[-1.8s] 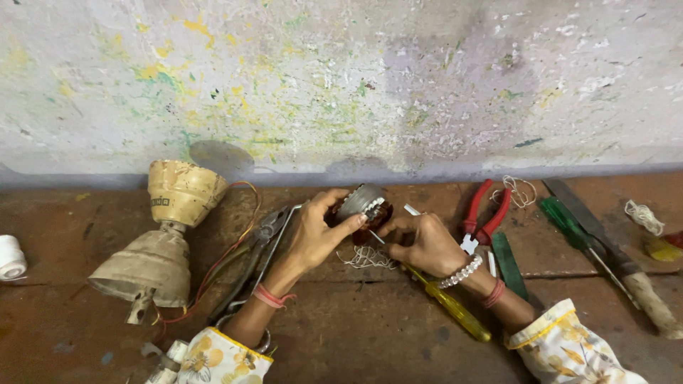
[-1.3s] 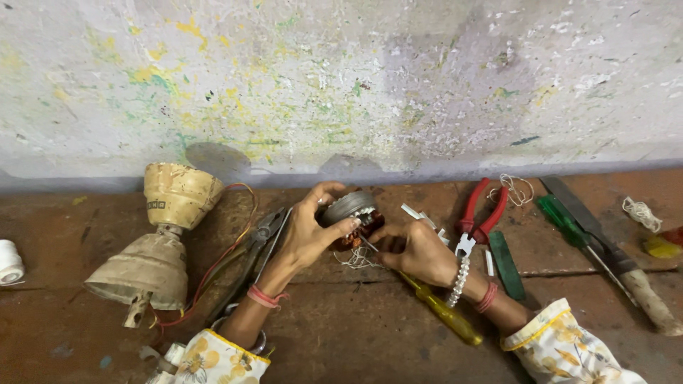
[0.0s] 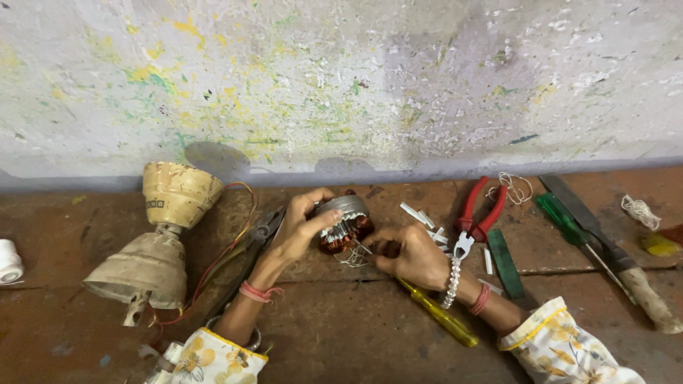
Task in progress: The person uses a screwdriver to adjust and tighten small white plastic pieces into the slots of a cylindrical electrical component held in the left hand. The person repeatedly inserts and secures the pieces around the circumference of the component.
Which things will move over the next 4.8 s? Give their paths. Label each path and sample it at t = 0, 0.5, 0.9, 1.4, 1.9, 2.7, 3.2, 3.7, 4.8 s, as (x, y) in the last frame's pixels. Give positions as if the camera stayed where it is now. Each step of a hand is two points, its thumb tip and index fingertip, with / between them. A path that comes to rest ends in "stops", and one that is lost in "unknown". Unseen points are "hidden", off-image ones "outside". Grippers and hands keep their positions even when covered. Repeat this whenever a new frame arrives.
left hand: (335, 216)/(338, 209) (354, 218)/(340, 208) stops
right hand: (378, 259)/(367, 243) (375, 252)/(366, 237) (370, 251)/(363, 240) (370, 250)/(362, 240) (371, 252)/(362, 243) (366, 250)/(360, 244) (365, 243)/(362, 241) stops

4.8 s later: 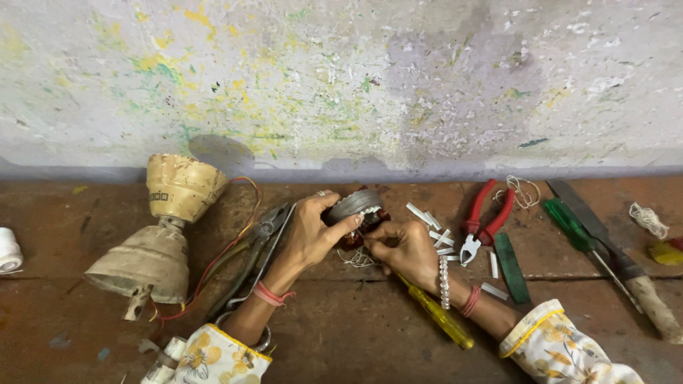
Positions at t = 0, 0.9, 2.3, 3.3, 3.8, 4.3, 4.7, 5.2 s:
yellow-handled screwdriver: (417, 294) (414, 297) (427, 318) stops
small white plastic strip: hidden hidden hidden hidden hidden (390, 218) (406, 230) hidden
left hand: (358, 220)/(346, 213) (362, 220)/(349, 212) (354, 217)/(341, 169) (366, 227)/(355, 190) (370, 227)/(359, 194) (366, 229)/(354, 195) stops
right hand: (370, 243)/(366, 242) (369, 241)/(365, 239) (397, 228)/(380, 212) (375, 235)/(381, 224) (375, 241)/(383, 228) (407, 222)/(408, 218) (422, 236)/(419, 218) (366, 269)/(385, 252)

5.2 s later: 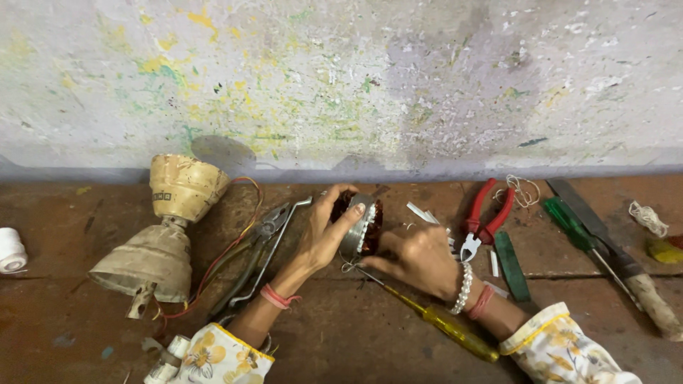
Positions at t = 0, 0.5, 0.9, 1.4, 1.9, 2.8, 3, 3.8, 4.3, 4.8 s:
yellow-handled screwdriver: (429, 314) (429, 314) (429, 314) (436, 309) (432, 289) (427, 294) stops
left hand: (357, 212)/(354, 194) (340, 200)/(334, 180) (348, 227)/(346, 199) (361, 219)/(342, 203) (363, 216)/(344, 205) (360, 220)/(341, 215) stops
right hand: (369, 267)/(387, 251) (403, 218)/(403, 206) (388, 236)/(397, 240) (397, 276)/(389, 270) (390, 250)/(381, 237) (383, 252)/(380, 245) (382, 254)/(378, 245) (378, 250)/(372, 243) stops

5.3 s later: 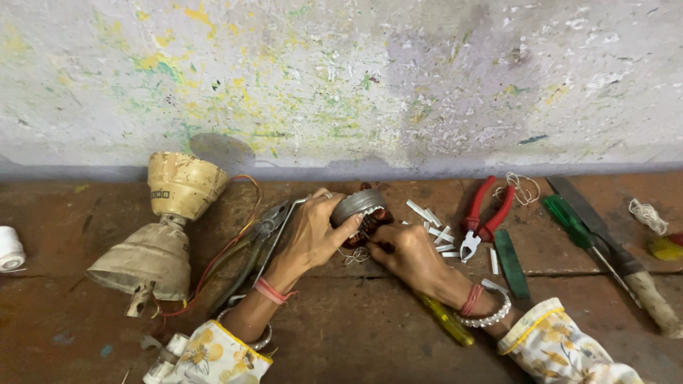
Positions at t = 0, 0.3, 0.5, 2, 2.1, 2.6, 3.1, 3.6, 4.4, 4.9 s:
yellow-handled screwdriver: (422, 293) (420, 294) (426, 304) (423, 308) stops
small white plastic strip: (408, 227) (408, 227) (408, 227) (370, 228) (371, 228) (369, 229) (368, 228) (368, 227) hidden hidden
left hand: (359, 218)/(350, 210) (361, 217)/(347, 201) (360, 217)/(344, 194) (364, 240)/(351, 183) (363, 244)/(351, 185) (365, 245)/(348, 190) (366, 243)/(345, 197) (367, 244)/(346, 193) stops
right hand: (374, 248)/(374, 243) (375, 249)/(376, 246) (379, 263)/(379, 256) (402, 233)/(384, 221) (402, 237)/(385, 222) (386, 244)/(381, 231) (389, 247)/(376, 231) (384, 241)/(381, 228) (390, 234)/(385, 220) (378, 232)/(381, 224)

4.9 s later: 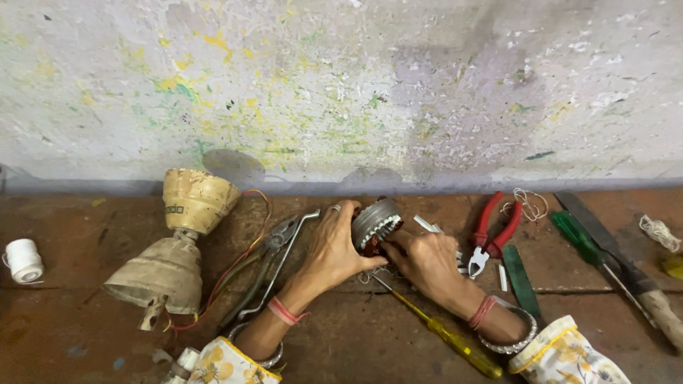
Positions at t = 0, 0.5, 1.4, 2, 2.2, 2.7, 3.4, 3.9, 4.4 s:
right hand: (388, 247)/(391, 239) (401, 255)/(399, 248) (407, 267)/(387, 227) (404, 262)/(392, 232) (403, 264)/(391, 236) (404, 262)/(388, 231) (404, 261)/(389, 235) (403, 261)/(388, 247) (392, 307)/(407, 293)

